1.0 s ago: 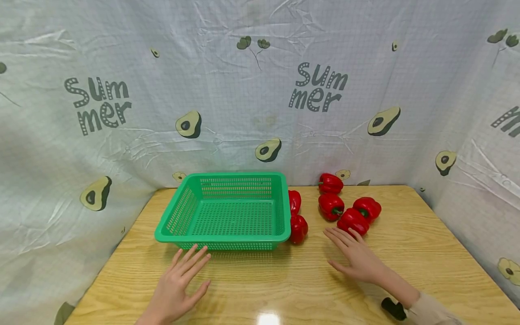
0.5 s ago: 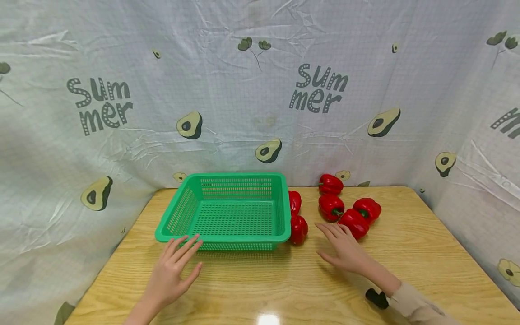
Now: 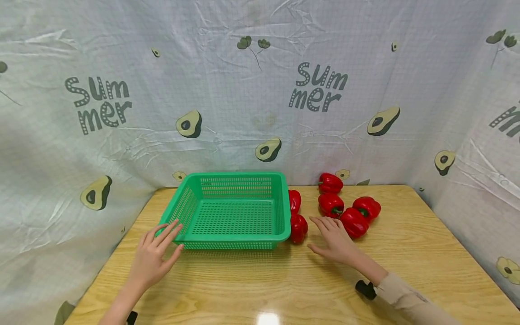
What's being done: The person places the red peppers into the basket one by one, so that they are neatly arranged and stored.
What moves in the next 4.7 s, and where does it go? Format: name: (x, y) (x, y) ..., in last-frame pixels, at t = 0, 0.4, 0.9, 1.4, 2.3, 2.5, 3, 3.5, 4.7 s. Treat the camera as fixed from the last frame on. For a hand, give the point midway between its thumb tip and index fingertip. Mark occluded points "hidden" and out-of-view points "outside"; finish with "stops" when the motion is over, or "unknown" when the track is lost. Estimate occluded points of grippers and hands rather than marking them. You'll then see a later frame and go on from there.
red bell pepper: (297, 229) (297, 229) (297, 229) (297, 228) (300, 228) (303, 227) (308, 214) (304, 202) (266, 188)
left hand: (180, 235) (172, 230) (168, 229) (168, 229) (169, 226) stops
right hand: (305, 232) (298, 230) (293, 227) (291, 227) (294, 229) (297, 228) (305, 215) (298, 202) (259, 186)

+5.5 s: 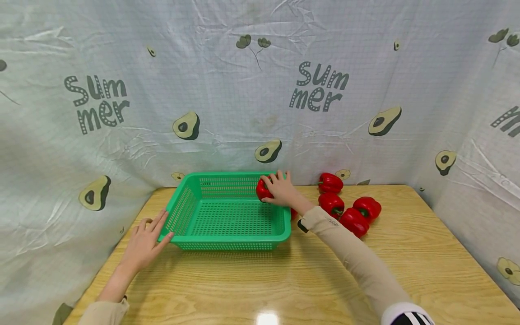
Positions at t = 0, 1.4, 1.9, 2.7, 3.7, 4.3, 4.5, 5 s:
right hand: (258, 188) (256, 195) (257, 193) (260, 189) (286, 186) (295, 188) (293, 191) (289, 194)

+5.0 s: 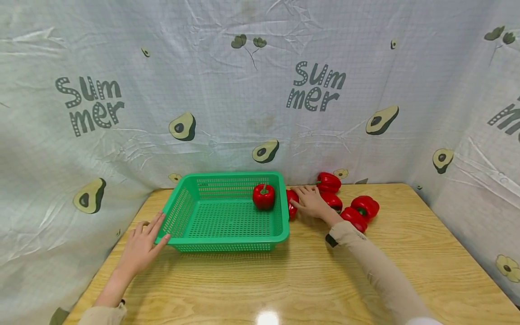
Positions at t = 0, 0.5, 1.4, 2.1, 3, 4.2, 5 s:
red bell pepper: (292, 204) (291, 204) (296, 205) (298, 208) (302, 207) (295, 185) (277, 188)
right hand: (287, 194) (286, 197) (289, 202) (289, 206) (291, 205) (287, 190) (266, 194)

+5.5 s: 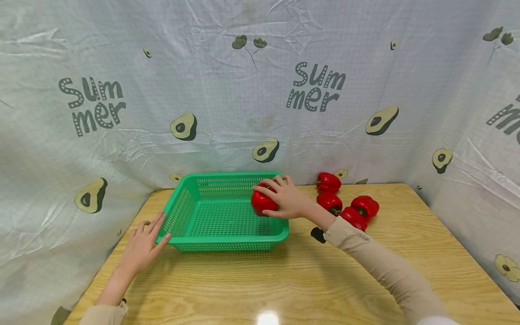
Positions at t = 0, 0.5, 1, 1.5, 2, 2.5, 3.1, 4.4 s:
red bell pepper: (265, 200) (263, 205) (265, 209) (265, 211) stops
right hand: (254, 200) (252, 207) (255, 210) (255, 211) (255, 212) (254, 213) (254, 213) (294, 195)

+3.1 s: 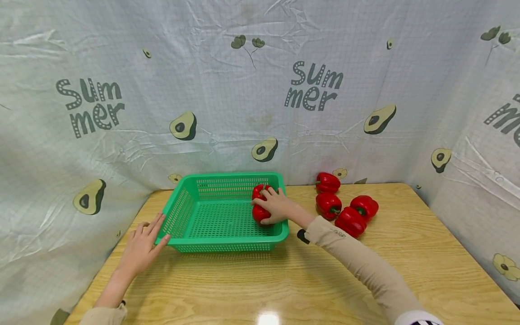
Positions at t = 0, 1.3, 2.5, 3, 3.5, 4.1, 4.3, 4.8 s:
right hand: (253, 213) (293, 195) (320, 179) (321, 184) (325, 187) (326, 188) (327, 187) (324, 183)

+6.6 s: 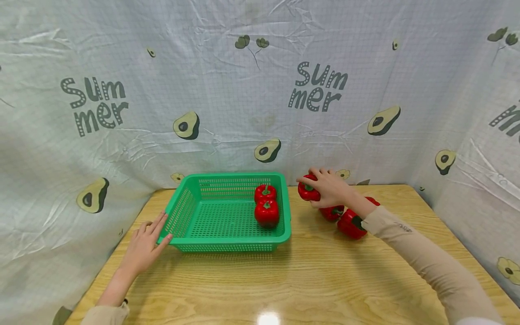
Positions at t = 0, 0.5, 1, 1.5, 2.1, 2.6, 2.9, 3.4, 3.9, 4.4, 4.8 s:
red bell pepper: (310, 188) (297, 185) (272, 184) (242, 182) (233, 185) (238, 191) (240, 193) (241, 197) stops
right hand: (300, 190) (285, 188) (261, 186) (235, 184) (224, 184) (228, 190) (231, 192) (234, 196) (233, 195) (234, 190) (242, 186)

